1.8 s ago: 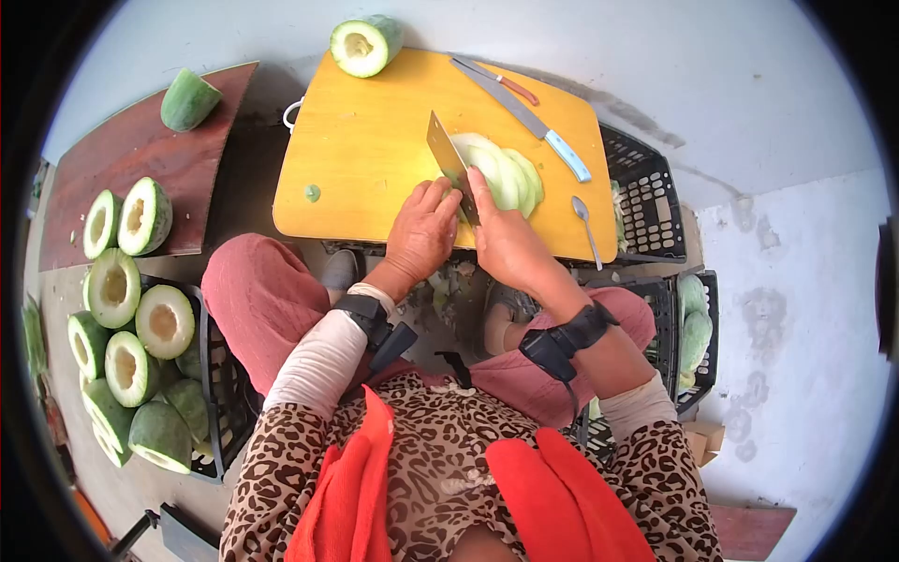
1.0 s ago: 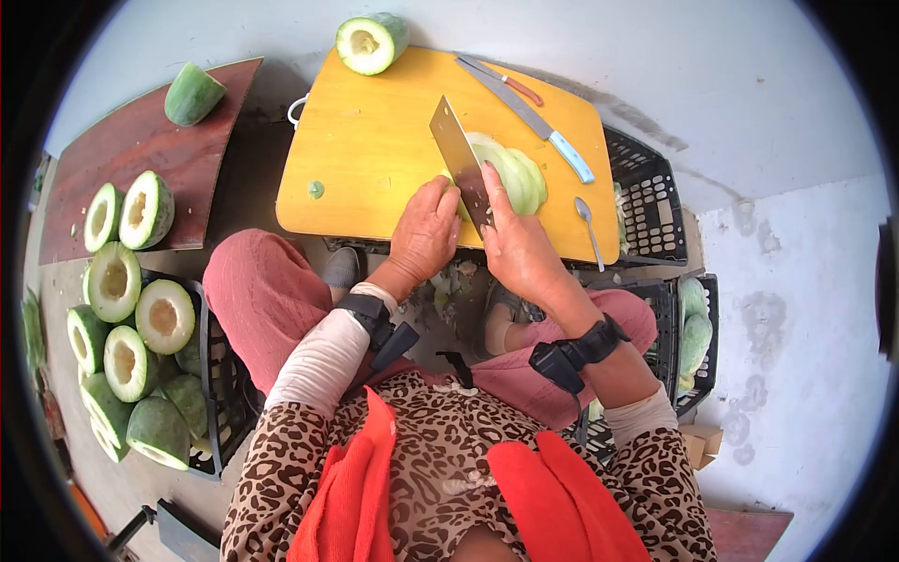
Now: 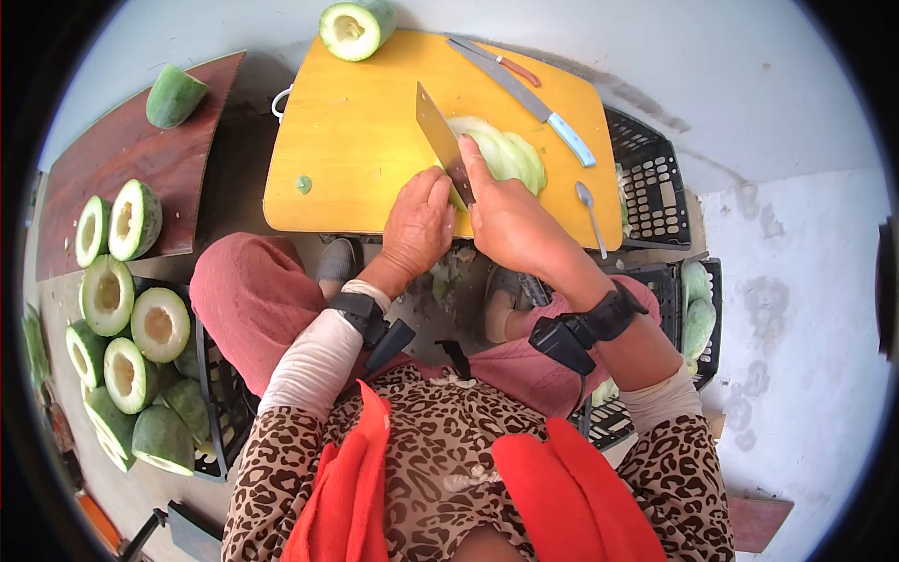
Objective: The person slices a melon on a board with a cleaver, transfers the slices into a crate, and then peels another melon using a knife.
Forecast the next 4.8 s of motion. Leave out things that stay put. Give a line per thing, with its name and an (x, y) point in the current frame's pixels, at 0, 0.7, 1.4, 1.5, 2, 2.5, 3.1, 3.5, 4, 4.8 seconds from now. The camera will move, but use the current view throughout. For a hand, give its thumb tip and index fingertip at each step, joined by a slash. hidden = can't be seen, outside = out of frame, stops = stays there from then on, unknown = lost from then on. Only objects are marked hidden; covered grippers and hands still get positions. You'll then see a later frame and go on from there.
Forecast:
steel cleaver with dark handle: (444, 142) (464, 133) (463, 146) (462, 148) (455, 162) (454, 161) (449, 150) (451, 151) (455, 145) (469, 141)
left hand: (449, 208)/(449, 182) (449, 212)/(453, 191) (448, 214)/(459, 186) (449, 209)/(456, 184) (436, 186)/(434, 189) (433, 176)/(425, 179) (436, 179)/(433, 168) (433, 181)/(434, 168) (441, 178)/(434, 172) (449, 172)/(443, 180)
right hand: (482, 210)/(476, 143) (480, 198)/(500, 138) (483, 214)/(497, 149) (486, 218)/(496, 152) (486, 228)/(485, 164) (488, 231)/(480, 168) (486, 222)/(481, 153) (491, 222)/(485, 152) (490, 221)/(490, 150) (501, 211)/(501, 144)

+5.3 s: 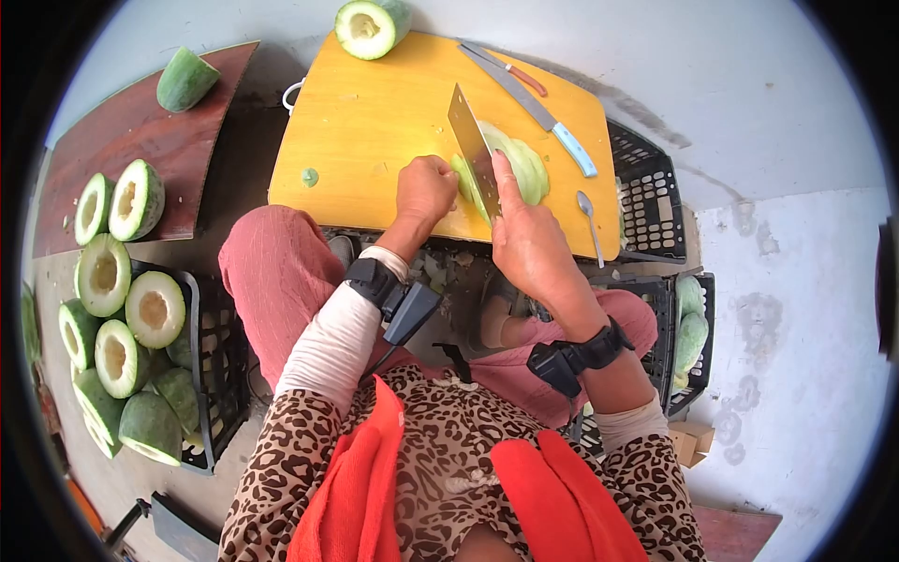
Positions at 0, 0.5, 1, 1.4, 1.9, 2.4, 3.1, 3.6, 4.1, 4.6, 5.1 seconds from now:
steel cleaver with dark handle: (475, 148) (478, 163) (503, 162) (504, 162) (492, 179) (478, 179) (483, 168) (463, 163) (456, 165) (454, 165) (471, 162)
peeled melon chunk: (465, 177) (464, 180) (467, 173) (452, 184) (441, 184) (441, 185) (443, 179) (442, 178) (443, 179) (442, 180) (455, 179)
left hand: (455, 175)/(449, 181) (457, 178)/(446, 171) (467, 183)/(454, 161) (451, 188)/(435, 171) (436, 184)/(432, 188) (432, 184)/(429, 193) (432, 183)/(427, 189) (431, 183)/(424, 178) (433, 183)/(426, 179) (433, 182)/(425, 176) (447, 178)/(439, 166)
right hand: (505, 224)/(506, 156) (508, 237)/(512, 167) (524, 234)/(535, 169) (517, 236)/(534, 172) (504, 251)/(514, 192) (500, 252)/(502, 190) (506, 239)/(510, 180) (493, 238)/(497, 173) (490, 240)/(486, 172) (490, 243)/(485, 176) (505, 232)/(503, 165)

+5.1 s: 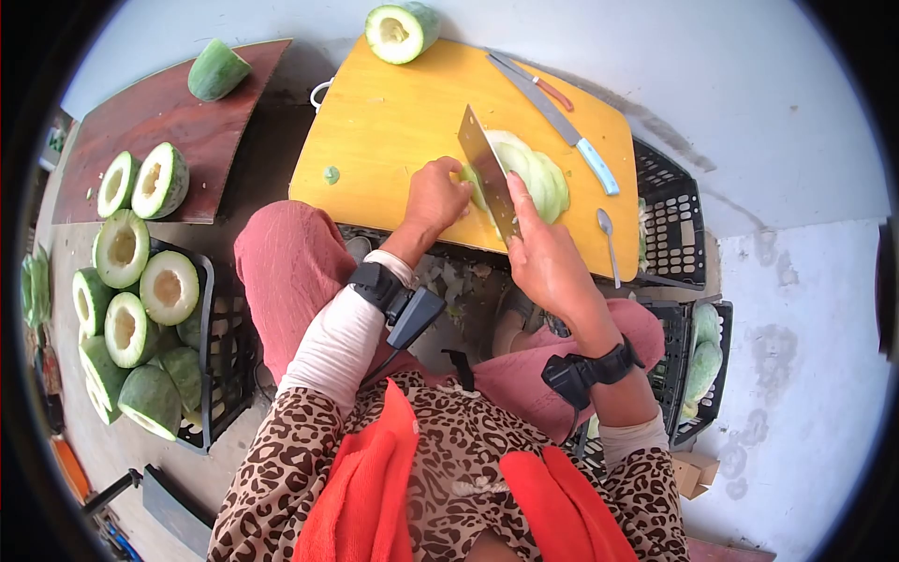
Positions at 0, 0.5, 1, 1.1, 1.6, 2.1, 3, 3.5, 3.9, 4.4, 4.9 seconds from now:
steel cleaver with dark handle: (489, 170) (493, 188) (495, 184) (498, 175) (480, 171) (479, 175) (467, 156) (475, 150) (502, 160) (568, 160) (519, 182)
left hand: (466, 185)/(459, 173) (466, 183)/(460, 177) (465, 185)/(460, 177) (464, 185)/(459, 178) (465, 184)/(460, 179) (467, 184)/(459, 180) (466, 177)/(465, 185) (465, 179)/(463, 186) (463, 178)/(462, 186) (465, 176)/(465, 184) (460, 190)/(456, 198)
right hand: (519, 243)/(521, 175) (515, 254)/(526, 190) (518, 254)/(527, 189) (520, 251)/(529, 184) (511, 248)/(513, 181) (515, 253)/(513, 185) (503, 244)/(499, 178) (496, 224)/(505, 164) (517, 229)/(533, 168) (568, 201)/(590, 162) (527, 256)/(543, 191)

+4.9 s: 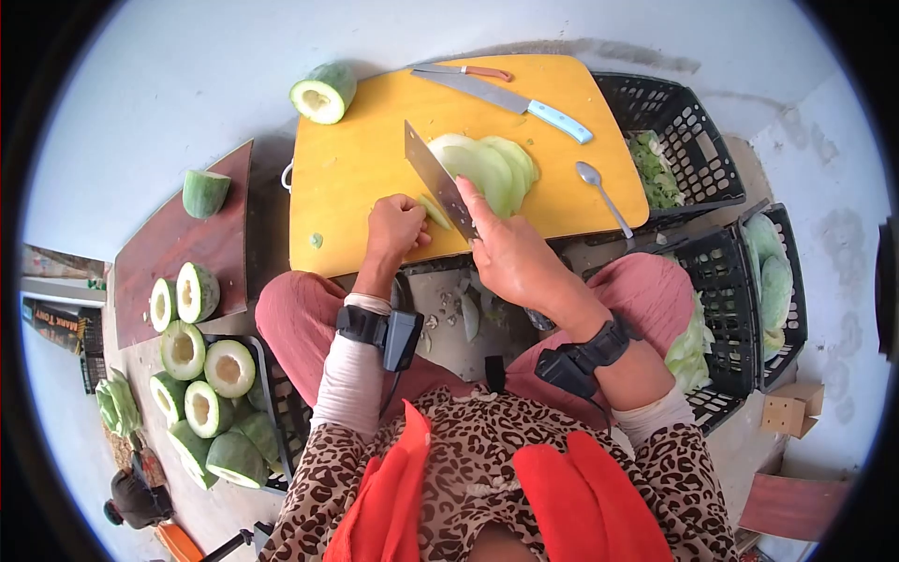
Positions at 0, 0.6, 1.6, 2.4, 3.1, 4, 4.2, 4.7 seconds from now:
steel cleaver with dark handle: (441, 183) (429, 187) (435, 170) (485, 139) (527, 123) (547, 195) (517, 196) (519, 198)
peeled melon chunk: (434, 212) (432, 216) (430, 214) (444, 205) (432, 171) hidden hidden hidden
pile of pale melon slices: (490, 170) (490, 170) (490, 170) (490, 170) (490, 170) (484, 178) (485, 165) (505, 128)
left hand: (422, 208)/(423, 216) (419, 208)/(424, 218) (420, 208)/(426, 217) (405, 157)/(426, 174) (404, 116)/(434, 131) (495, 190)/(452, 147) (499, 185)/(455, 142) (509, 158)/(473, 113)
right hand: (482, 248)/(470, 180) (464, 250)/(459, 185) (451, 221)/(466, 163) (495, 173)/(509, 134) (533, 154)/(538, 126) (543, 235)/(558, 197) (509, 232)/(523, 188) (500, 225)/(517, 169)

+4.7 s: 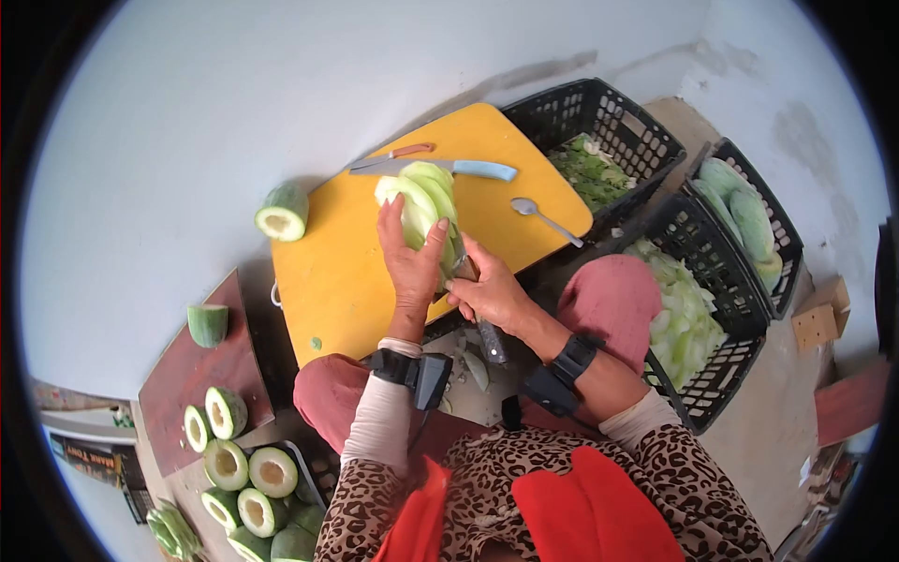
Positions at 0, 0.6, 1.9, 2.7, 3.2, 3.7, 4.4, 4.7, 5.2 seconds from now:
steel cleaver with dark handle: (459, 256) (748, 304) (441, 264) (439, 262) (435, 260) (431, 258) (425, 254) (427, 252) (433, 245)
pile of pale melon slices: (423, 205) (725, 277) hidden hidden hidden hidden hidden hidden hidden
left hand: (440, 226)/(399, 199) (690, 282)/(693, 255) (459, 386)/(456, 384) (468, 362)/(473, 355) (471, 371)/(475, 368) (457, 378)/(452, 372) (665, 318)/(697, 265) (480, 280)/(493, 251) (359, 304)/(356, 277)
right hand: (450, 284)/(451, 232) (744, 350)/(763, 308) (465, 292)/(466, 280) (463, 283)/(472, 261) (464, 281)/(473, 259) (465, 284)/(477, 269) (458, 289)/(462, 267) (463, 286)/(468, 267) (451, 348)/(449, 344)

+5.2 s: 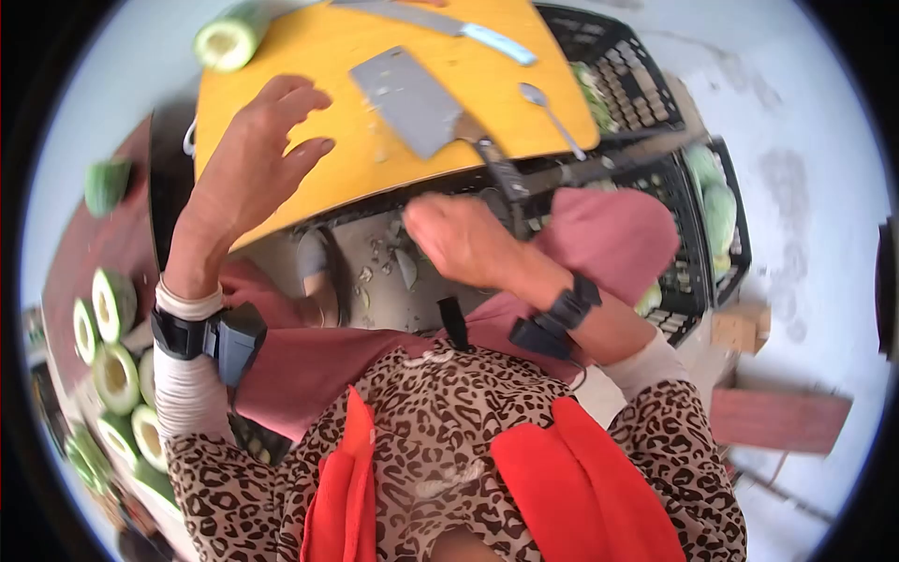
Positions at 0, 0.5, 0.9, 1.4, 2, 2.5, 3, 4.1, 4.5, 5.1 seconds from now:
handful of melon scraps: (403, 259) (403, 259) (405, 255) (409, 259) (398, 262) (405, 260) (415, 237) (497, 158) (670, 237) hidden
left hand: (314, 144)/(321, 104) (210, 223)/(203, 177) (212, 218)/(210, 166) (224, 216)/(223, 163) (228, 215)/(228, 161) (234, 210)/(234, 159) (240, 211)/(238, 162) (305, 169)/(302, 122) (354, 193)/(338, 174) (344, 197)/(334, 174)
right hand: (418, 231)/(417, 225) (435, 244)/(419, 241) (413, 238)/(400, 235) (420, 251)/(410, 253) (401, 270)/(394, 269) (407, 274)/(402, 273) (417, 238)/(413, 223) (492, 179)/(484, 156) (678, 251)/(680, 250) (615, 261)/(619, 245)

